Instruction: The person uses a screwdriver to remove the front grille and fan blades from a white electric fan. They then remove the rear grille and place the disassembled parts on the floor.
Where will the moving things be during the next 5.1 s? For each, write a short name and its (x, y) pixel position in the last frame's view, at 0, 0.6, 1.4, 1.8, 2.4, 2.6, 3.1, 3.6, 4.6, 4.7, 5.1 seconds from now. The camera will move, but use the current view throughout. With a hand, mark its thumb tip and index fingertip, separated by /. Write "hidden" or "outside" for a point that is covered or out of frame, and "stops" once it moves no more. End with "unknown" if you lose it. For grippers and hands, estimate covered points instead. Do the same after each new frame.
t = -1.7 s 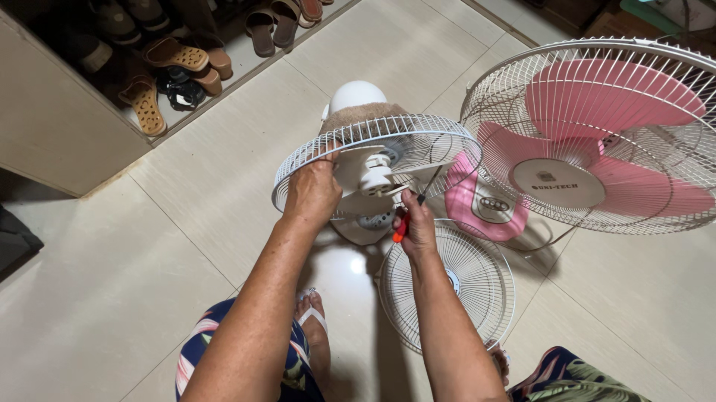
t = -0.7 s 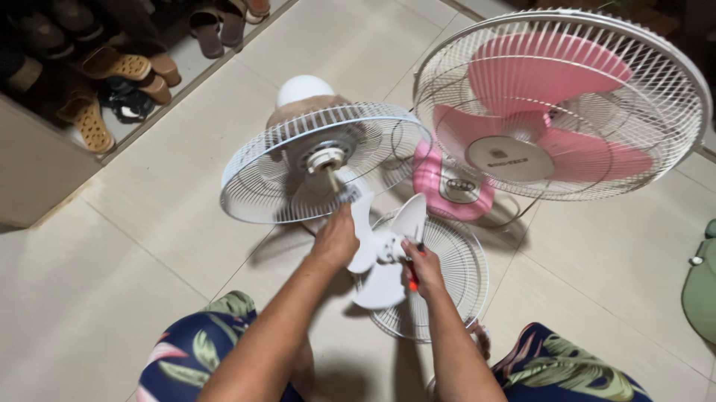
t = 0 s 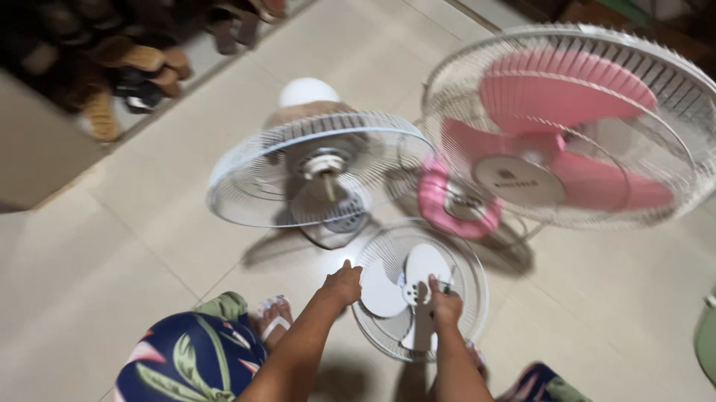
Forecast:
red-handled screwdriver: (445, 294) (355, 229) (340, 201) (346, 188) (339, 205) (347, 196) (340, 205) (345, 201) (350, 216) (351, 213) (356, 214)
white fan's rear wire grille: (322, 166) (322, 166) (327, 170) (329, 169) (327, 171) (330, 168) (343, 170) (343, 170) (336, 173) stops
brown cloth: (310, 116) (310, 116) (310, 116) (310, 116) (310, 116) (310, 116) (323, 119) (179, 111) hidden hidden hidden
left hand: (358, 286)/(359, 271) (297, 196)/(294, 176) (256, 169)/(273, 137) (256, 171)/(277, 134) (250, 177)/(273, 138) (264, 177)/(277, 137) (298, 130)/(299, 115) (157, 85)/(152, 80) (276, 173)/(279, 140) (272, 171)/(277, 141) (278, 165)/(279, 144)
right hand: (430, 275)/(433, 294) (365, 187)/(354, 194) (351, 161)/(337, 166) (321, 179)/(352, 174) (354, 167)/(337, 172) (330, 179)/(356, 173) (350, 160)/(336, 171) (327, 176)/(342, 174) (366, 174)/(345, 180) (363, 173)/(339, 179) (346, 185)/(356, 179)

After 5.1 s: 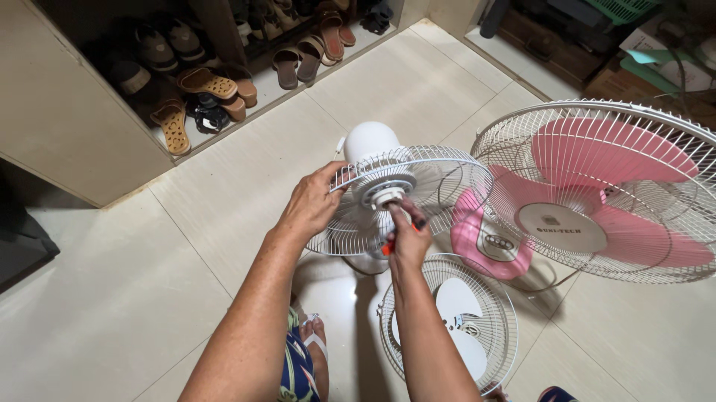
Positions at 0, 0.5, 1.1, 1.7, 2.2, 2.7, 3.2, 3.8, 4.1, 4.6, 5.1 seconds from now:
red-handled screwdriver: (403, 236) (389, 236) (389, 240) (398, 236) (444, 246) (472, 314) (488, 329) outside outside outside (643, 144)
white fan's rear wire grille: (390, 197) (390, 197) (392, 196) (394, 203) (412, 244) (417, 318) (433, 314) stops
white plastic lock nut: (388, 198) (386, 197) (389, 197) (389, 206) (420, 235) (449, 319) (442, 308) stops
pink electric fan: (580, 200) (580, 200) (580, 200) (580, 200) (580, 200) (580, 200) (580, 200) (577, 189) (572, 190) (574, 187) (578, 187)
pink fan's front wire grille: (563, 224) (563, 224) (563, 224) (563, 224) (563, 224) (563, 224) (563, 224) (562, 212) (558, 212) (572, 221) (592, 220)
left hand: (347, 185)/(348, 166) (344, 185)/(347, 167) (344, 188)/(350, 165) (345, 188)/(352, 166) (384, 219)/(380, 199) (393, 266)/(381, 275) (436, 274)/(407, 261) (499, 148)/(472, 127) (513, 106)/(493, 78) (545, 127)/(527, 112) (529, 139)/(523, 126)
right hand: (395, 208)/(404, 203) (405, 193)/(385, 200) (412, 203)/(384, 209) (397, 205)/(407, 212) (413, 238)/(433, 238) (452, 311)/(463, 317) (487, 302)/(481, 308) outside outside outside (639, 151)/(641, 127)

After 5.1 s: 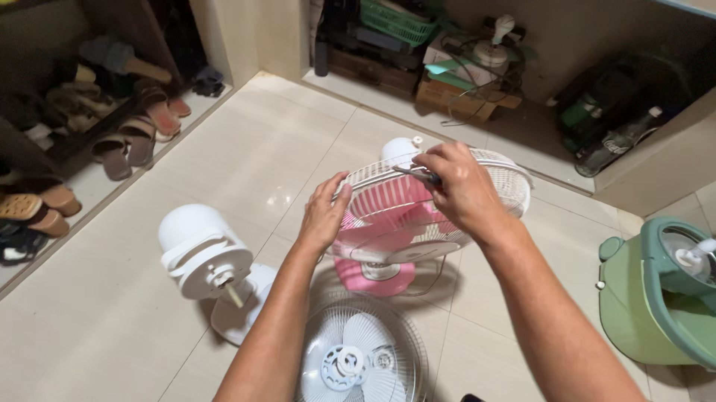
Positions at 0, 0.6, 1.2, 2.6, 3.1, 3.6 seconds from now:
red-handled screwdriver: (425, 174) (438, 163) (527, 242) (507, 255) (493, 250) (480, 267)
pink fan's front wire grille: (423, 246) (425, 246) (401, 248) (390, 252) (392, 250) (381, 257)
left hand: (348, 189)/(345, 175) (320, 205)/(322, 192) (287, 204)/(293, 207) (275, 192)/(285, 191) (283, 194)/(285, 191) (312, 195)/(326, 213)
right hand: (426, 181)/(417, 161) (436, 169)/(432, 155) (514, 229)/(510, 229) (503, 235)/(498, 233) (494, 234)/(484, 233) (481, 250)/(470, 254)

